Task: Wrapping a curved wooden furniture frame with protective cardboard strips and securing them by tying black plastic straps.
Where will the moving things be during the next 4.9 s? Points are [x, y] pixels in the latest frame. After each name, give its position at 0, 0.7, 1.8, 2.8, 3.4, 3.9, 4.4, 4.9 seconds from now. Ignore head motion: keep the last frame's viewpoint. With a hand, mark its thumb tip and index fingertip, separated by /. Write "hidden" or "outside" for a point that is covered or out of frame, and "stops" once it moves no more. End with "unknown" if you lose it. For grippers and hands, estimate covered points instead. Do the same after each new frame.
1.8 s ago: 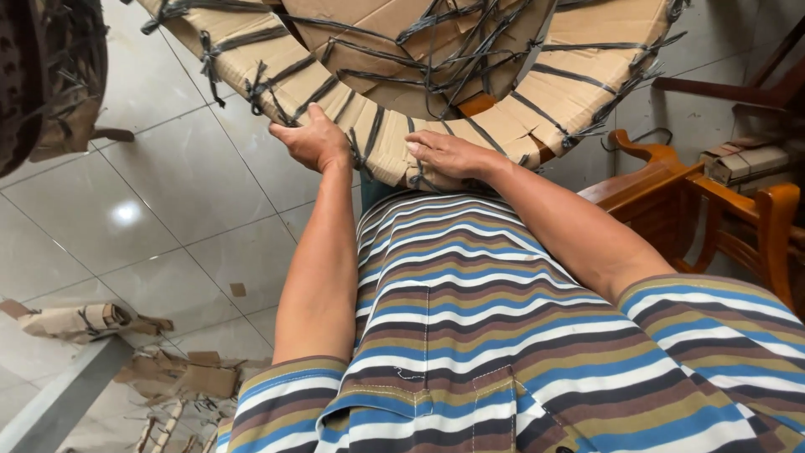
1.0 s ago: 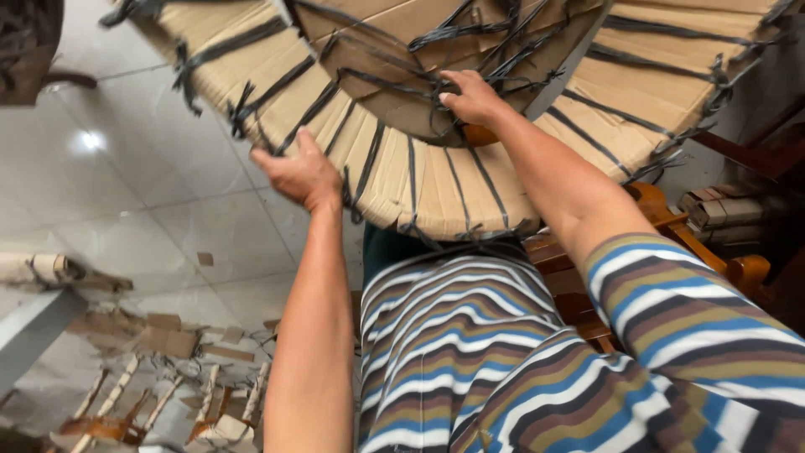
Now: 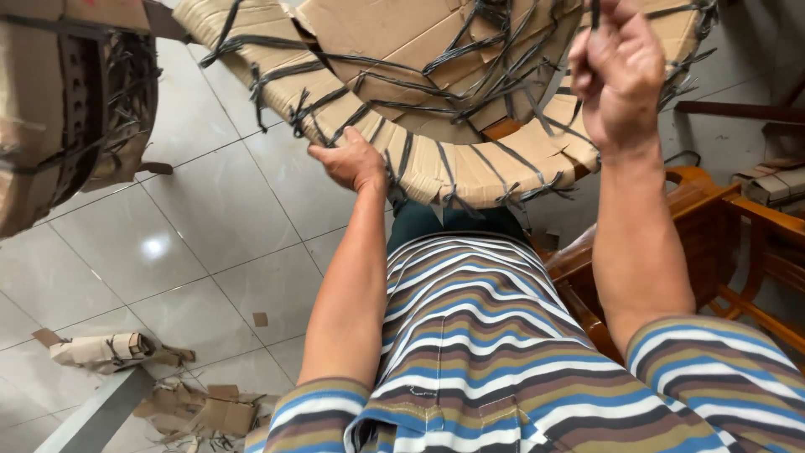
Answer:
cardboard-wrapped curved chair: [447, 88] [428, 73] stops
black plastic strap: [589, 63] [404, 246] [482, 222] [510, 221] [494, 216] [483, 219] [406, 212] [450, 216]
left hand: [343, 131]/[317, 144] [397, 249]/[395, 255] [303, 200]/[306, 219] [286, 189]/[296, 216] [242, 164]/[258, 187] [384, 215]/[386, 223] [288, 160]/[295, 183] [352, 192]/[363, 203]
right hand: [594, 26]/[592, 6] [413, 248]/[410, 250] [665, 230]/[655, 245] [747, 232]/[713, 250] [722, 240]/[700, 255] [589, 224]/[609, 188] [515, 258]/[509, 237] [528, 230]/[518, 244]

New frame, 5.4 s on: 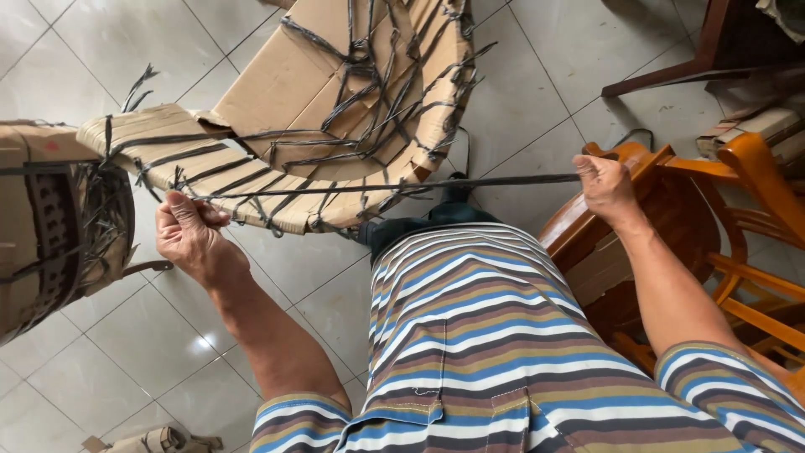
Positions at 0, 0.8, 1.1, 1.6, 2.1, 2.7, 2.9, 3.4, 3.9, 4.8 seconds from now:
black plastic strap: [396, 186] [414, 153] [392, 165] [496, 64] outside [393, 9] [385, 10] outside outside outside
left hand: [168, 194]/[198, 206] [419, 147]/[416, 153] [330, 151]/[341, 191] [375, 152]/[376, 157] [372, 49]/[380, 58] outside/[411, 13] outside outside outside outside
right hand: [572, 159]/[577, 182] [422, 159]/[411, 138] [446, 165]/[441, 174] [547, 60]/[541, 75] outside outside outside outside outside outside

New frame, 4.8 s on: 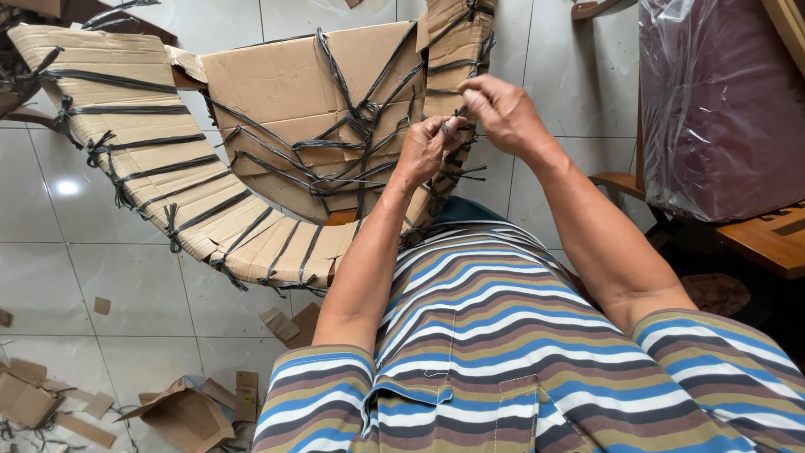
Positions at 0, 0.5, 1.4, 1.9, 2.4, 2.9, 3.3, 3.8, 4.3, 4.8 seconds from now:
black plastic strap: [453, 123] [459, 120] [463, 115] [458, 112] [458, 121] [462, 119] [465, 122] [479, 128] stops
left hand: [458, 122]/[468, 122] [465, 115]/[469, 111] [467, 113]/[468, 121] [457, 94]/[457, 110] [466, 143]/[457, 123] [467, 133]/[456, 125] [462, 128]/[459, 138] [461, 115]/[471, 125] [475, 133]/[478, 122] [473, 135]/[479, 128]
right hand: [466, 95]/[459, 89] [482, 101]/[481, 112] [473, 131]/[470, 110] [457, 130]/[462, 134] [464, 121]/[461, 126] [467, 116]/[463, 121] [478, 118]/[477, 120] [501, 128]/[501, 136] [481, 125]/[481, 133] [477, 113]/[466, 112]

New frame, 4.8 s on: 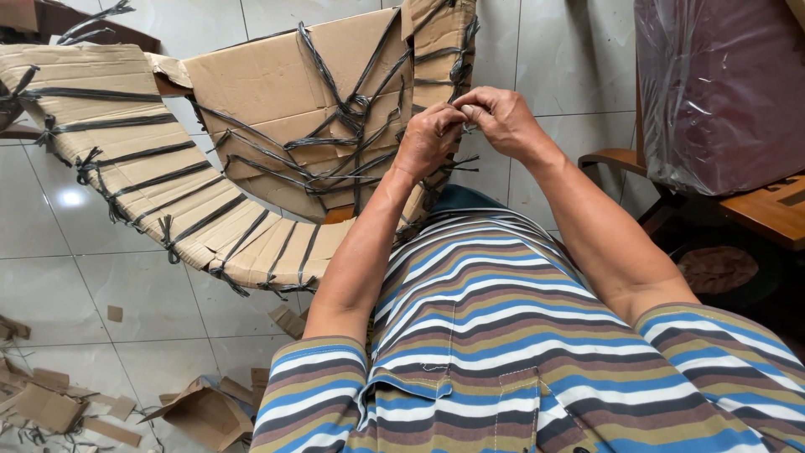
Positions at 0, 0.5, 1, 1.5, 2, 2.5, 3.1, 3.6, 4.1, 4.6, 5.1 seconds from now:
cardboard-wrapped curved chair: [289, 145] [289, 145] [289, 145] [289, 145] [289, 145] [289, 145] [289, 145] [311, 157] [300, 177] [259, 184] [253, 196]
black plastic strap: [460, 118] [453, 108] [452, 110] [451, 110] [453, 112] [454, 113] [451, 114] [428, 112] hidden hidden hidden
left hand: [462, 125]/[467, 119] [459, 107]/[459, 103] [453, 119]/[443, 81] [449, 120]/[442, 79] [448, 113]/[450, 107] [457, 115]/[452, 113] [440, 125]/[438, 118] [206, 246]/[156, 263] [213, 243]/[189, 260] [203, 243]/[196, 257] [206, 247]/[199, 263]
right hand: [463, 104]/[452, 103] [457, 113]/[458, 111] [461, 107]/[466, 110] [459, 112]/[453, 107] [457, 109]/[455, 112] [460, 109]/[457, 111] [476, 110]/[477, 112] [532, 79]/[524, 74] [349, 108]/[351, 93] [363, 151]/[372, 132] [370, 187]/[377, 189]

